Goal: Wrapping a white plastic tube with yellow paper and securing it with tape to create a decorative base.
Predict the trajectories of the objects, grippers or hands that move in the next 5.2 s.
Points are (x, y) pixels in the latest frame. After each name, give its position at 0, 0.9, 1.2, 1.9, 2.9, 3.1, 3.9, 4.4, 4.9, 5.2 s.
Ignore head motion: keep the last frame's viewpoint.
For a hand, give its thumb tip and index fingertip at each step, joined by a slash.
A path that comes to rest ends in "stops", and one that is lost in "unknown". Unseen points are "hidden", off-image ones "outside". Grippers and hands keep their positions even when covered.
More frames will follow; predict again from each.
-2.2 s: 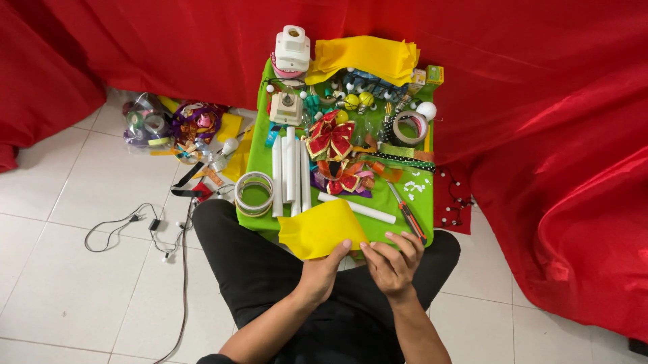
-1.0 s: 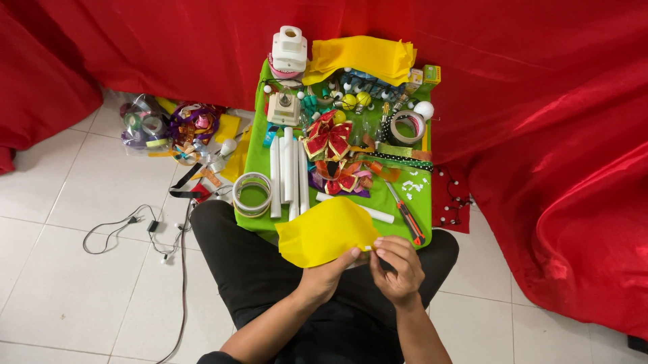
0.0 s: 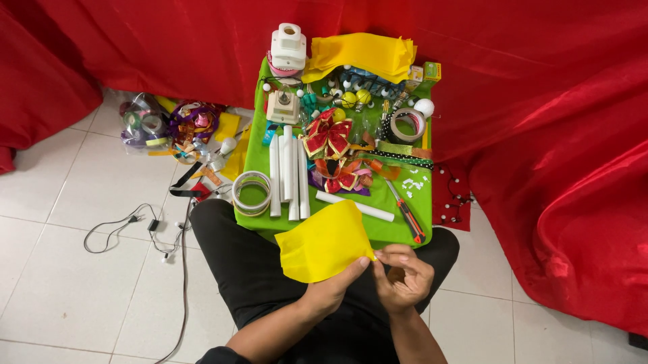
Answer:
yellow paper sheet: (323, 242) (315, 245) (315, 251) (318, 253) (310, 251) (294, 245) (310, 232) (358, 213) (348, 216) (351, 217)
left hand: (361, 265)/(364, 251) (358, 258)/(361, 249) (363, 256)/(368, 250) (359, 246)/(363, 239) (341, 263)/(344, 254) (324, 256)/(321, 250) (341, 254)/(337, 245) (342, 234)/(334, 219) (312, 227)/(312, 221) (329, 248)/(332, 240)
right hand: (374, 261)/(405, 259) (369, 263)/(390, 250) (372, 265)/(392, 250) (378, 260)/(394, 242) (412, 197)/(424, 191) (423, 175)/(431, 164) (383, 209)/(355, 217) (399, 215)/(408, 203) (398, 221)/(388, 208) (394, 221)/(387, 209)

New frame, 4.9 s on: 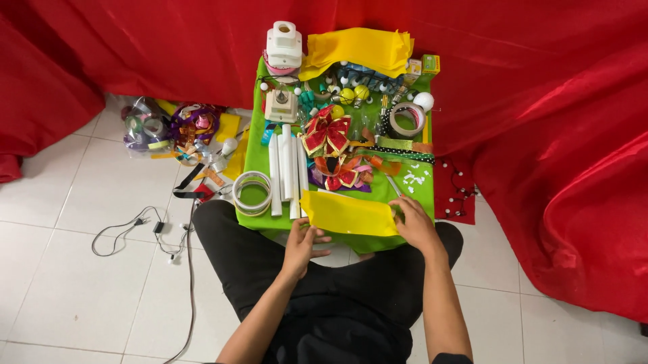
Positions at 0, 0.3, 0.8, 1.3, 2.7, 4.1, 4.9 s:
yellow paper sheet: (349, 213) (352, 214) (367, 196) (369, 189) (355, 204) stops
white plastic tube: (351, 196) (354, 199) (385, 185) (432, 164) (353, 212) (361, 212) (362, 219)
left hand: (313, 226)/(313, 220) (329, 246)/(332, 239) (350, 248)/(349, 222) (367, 240)/(361, 208) (336, 229)/(344, 223) (332, 215)/(346, 202) (332, 218)/(343, 209)
right hand: (401, 218)/(390, 204) (396, 218)/(389, 205) (421, 208)/(421, 194) (425, 212)/(427, 198) (392, 220)/(383, 209) (388, 225)/(384, 214) (385, 230)/(382, 219)

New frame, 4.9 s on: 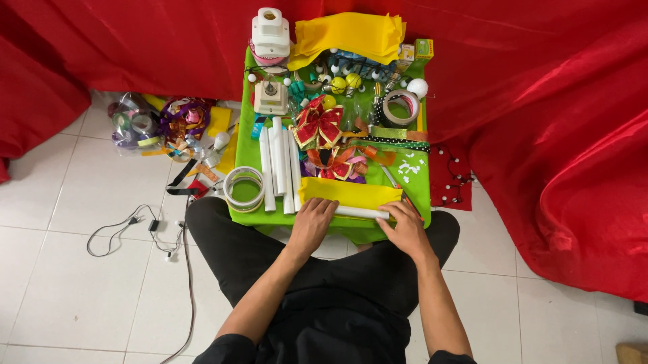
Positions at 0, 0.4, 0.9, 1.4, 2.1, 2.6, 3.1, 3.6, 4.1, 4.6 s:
left hand: (326, 212)/(337, 202) (325, 211)/(337, 204) (324, 210)/(337, 207) (326, 206)/(334, 209) (319, 205)/(327, 202) (321, 206)/(323, 204) (320, 205)/(324, 205) stops
right hand: (380, 221)/(378, 211) (375, 220)/(371, 213) (374, 220)/(370, 213) (395, 205)/(387, 197) (372, 219)/(368, 212) stops

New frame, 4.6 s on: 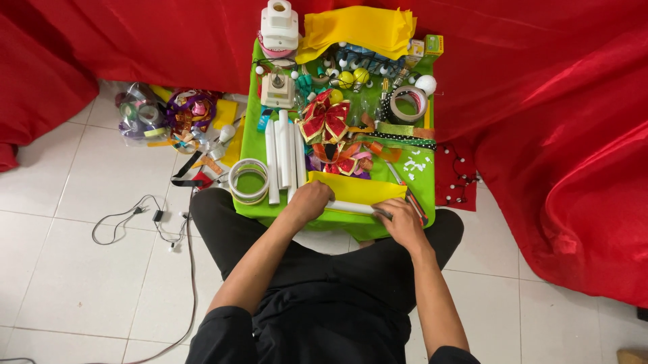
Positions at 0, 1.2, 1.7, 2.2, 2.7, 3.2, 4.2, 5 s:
left hand: (322, 197)/(327, 199) (322, 198)/(327, 200) (321, 198)/(328, 201) (322, 198)/(329, 202) (324, 199)/(331, 201) (323, 197)/(329, 201) (339, 212)/(341, 198) (342, 201)/(341, 197)
right hand: (376, 214)/(370, 210) (376, 215)/(370, 210) (376, 216)/(371, 210) (374, 217)/(373, 212) (375, 218)/(373, 213) (375, 217)/(374, 212) (380, 205)/(374, 202) (336, 238)/(342, 232)

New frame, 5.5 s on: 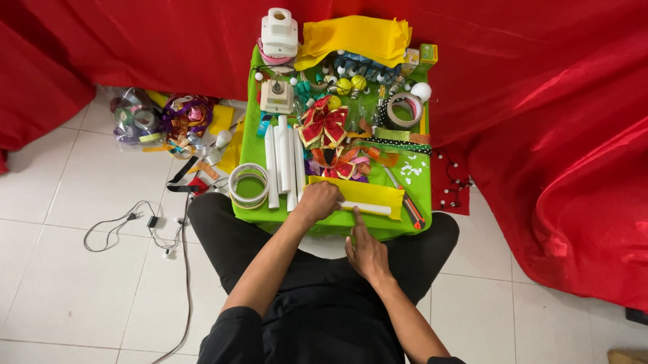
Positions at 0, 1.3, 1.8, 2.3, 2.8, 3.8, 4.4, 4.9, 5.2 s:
left hand: (337, 207)/(337, 203) (331, 208)/(336, 202) (322, 215)/(330, 202) (320, 211)/(325, 208) (322, 206)/(324, 206) (351, 233)/(355, 214) (345, 231)/(347, 204) (338, 223)/(345, 200) (340, 218)/(345, 193)
right hand: (350, 240)/(355, 211) (369, 220)/(371, 209) (376, 216)/(373, 209) (380, 217)/(375, 211) (371, 221)/(365, 213) (351, 226)/(356, 209) (350, 223)/(356, 205) (361, 216)/(355, 201) (358, 211)/(354, 196)

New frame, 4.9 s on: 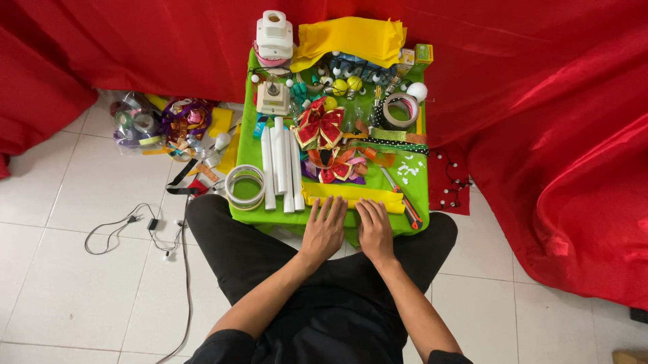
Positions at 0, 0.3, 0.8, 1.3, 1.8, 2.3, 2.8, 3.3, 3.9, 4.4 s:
white tape roll: (245, 184) (245, 184) (245, 184) (245, 184) (245, 184) (244, 180) (335, 237) (349, 214) (357, 213) (356, 220)
left hand: (339, 224)/(346, 201) (341, 219)/(346, 194) (346, 216)/(346, 187) (348, 219)/(346, 189) (314, 213)/(318, 194) (256, 197)/(253, 191) (318, 242)/(326, 243) (347, 237)/(336, 223) (340, 230)/(337, 224) (338, 234)/(337, 231)
right hand: (362, 217)/(356, 202) (358, 212)/(355, 196) (357, 209)/(356, 190) (354, 212)/(355, 191) (357, 222)/(365, 201) (357, 226)/(362, 209) (358, 237)/(349, 219) (351, 234)/(358, 221) (351, 235)/(358, 222) (356, 237)/(361, 225)

